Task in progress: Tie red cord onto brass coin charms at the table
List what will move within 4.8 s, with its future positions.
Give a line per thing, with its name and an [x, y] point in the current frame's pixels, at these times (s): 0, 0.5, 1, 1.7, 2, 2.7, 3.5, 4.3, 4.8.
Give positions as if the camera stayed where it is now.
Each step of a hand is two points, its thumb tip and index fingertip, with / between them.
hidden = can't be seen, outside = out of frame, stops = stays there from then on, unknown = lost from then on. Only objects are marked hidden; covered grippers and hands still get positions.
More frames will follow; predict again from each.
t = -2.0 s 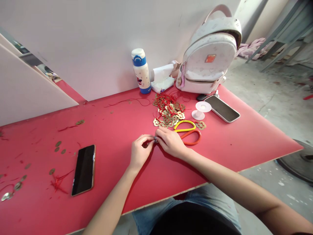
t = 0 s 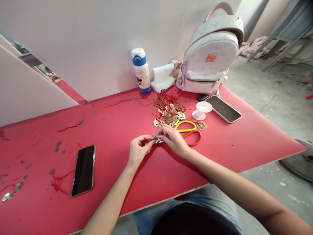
brass coin charm with red cord: [149, 150] [150, 141] [152, 141] [152, 140] [153, 140] [151, 139] [150, 141] stops
left hand: [155, 141]/[155, 139] [152, 139]/[151, 136] [150, 139]/[152, 138] [151, 139]/[153, 138] [153, 139]/[152, 138] [151, 137]/[151, 137] [151, 140]/[153, 138] stops

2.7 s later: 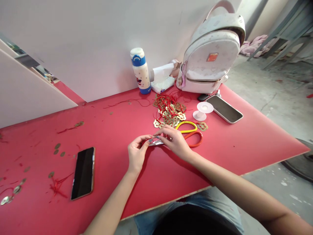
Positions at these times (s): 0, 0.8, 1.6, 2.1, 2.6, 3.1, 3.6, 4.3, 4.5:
left hand: [151, 139]/[151, 138] [151, 142]/[154, 140] [153, 142]/[154, 141] [153, 142]/[155, 141] [154, 142]/[155, 141] [154, 142]/[155, 141] [157, 143]/[154, 136] [153, 140]/[154, 140] [153, 139]/[153, 141]

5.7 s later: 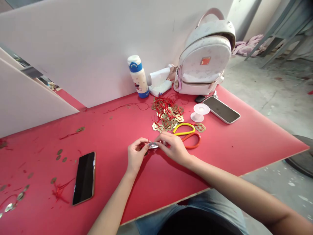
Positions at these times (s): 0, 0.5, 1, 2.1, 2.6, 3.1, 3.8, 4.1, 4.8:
brass coin charm with red cord: [148, 151] [149, 146] [152, 147] [154, 146] [149, 146] [150, 145] [153, 140] [153, 141] hidden
left hand: [152, 143]/[150, 143] [151, 142]/[150, 144] [154, 145]/[154, 147] [156, 146]/[155, 149] [149, 143]/[150, 143] [148, 142]/[151, 142] [115, 146]/[93, 141] [129, 144]/[117, 132] unknown
right hand: [156, 142]/[155, 146] [155, 143]/[153, 146] [154, 144]/[156, 146] [157, 142]/[157, 145] [154, 145]/[154, 146] [157, 141]/[155, 145] [159, 137]/[158, 140] [160, 135]/[158, 138] [112, 164]/[108, 140]

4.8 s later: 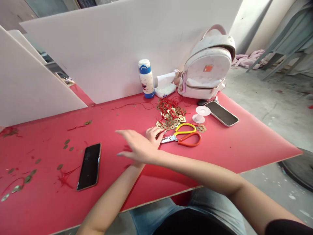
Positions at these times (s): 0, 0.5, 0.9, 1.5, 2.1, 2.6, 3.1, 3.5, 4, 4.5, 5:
right hand: [118, 152]/[117, 130] [84, 178]/[91, 139] [87, 179]/[90, 141] [87, 179]/[90, 142] [89, 160]/[94, 138] [91, 178]/[89, 142] [88, 167]/[91, 142] [96, 143]/[96, 144] [95, 145]/[97, 143] [93, 148]/[96, 144] [88, 169]/[89, 142]

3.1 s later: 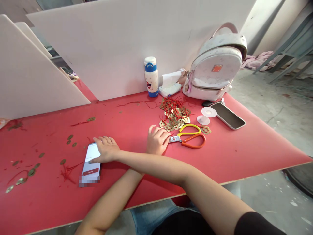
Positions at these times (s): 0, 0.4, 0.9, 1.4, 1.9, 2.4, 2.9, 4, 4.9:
left hand: [169, 135]/[171, 136] [168, 134]/[170, 135] [167, 133]/[169, 134] [167, 133]/[169, 135] [169, 135]/[171, 136] [170, 136]/[172, 137] [170, 136]/[172, 137] [170, 136]/[171, 136] [161, 127]/[165, 128]
right hand: [90, 164]/[94, 138] [98, 140]/[98, 141] [98, 142]/[99, 140] [96, 144]/[99, 141] [91, 165]/[92, 138] [92, 170]/[90, 140] [96, 147]/[97, 139] [100, 141]/[100, 141] [99, 139]/[101, 136]

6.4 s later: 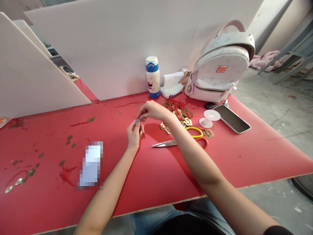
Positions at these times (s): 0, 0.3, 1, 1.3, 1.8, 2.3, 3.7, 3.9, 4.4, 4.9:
brass coin charm with red cord: [141, 130] [142, 130] [140, 125] [140, 126] [140, 132] hidden [144, 127] [144, 127] stops
right hand: [143, 117]/[138, 119] [144, 117]/[142, 119] [144, 119]/[141, 120] [142, 118]/[140, 119] [147, 120]/[146, 121] unknown

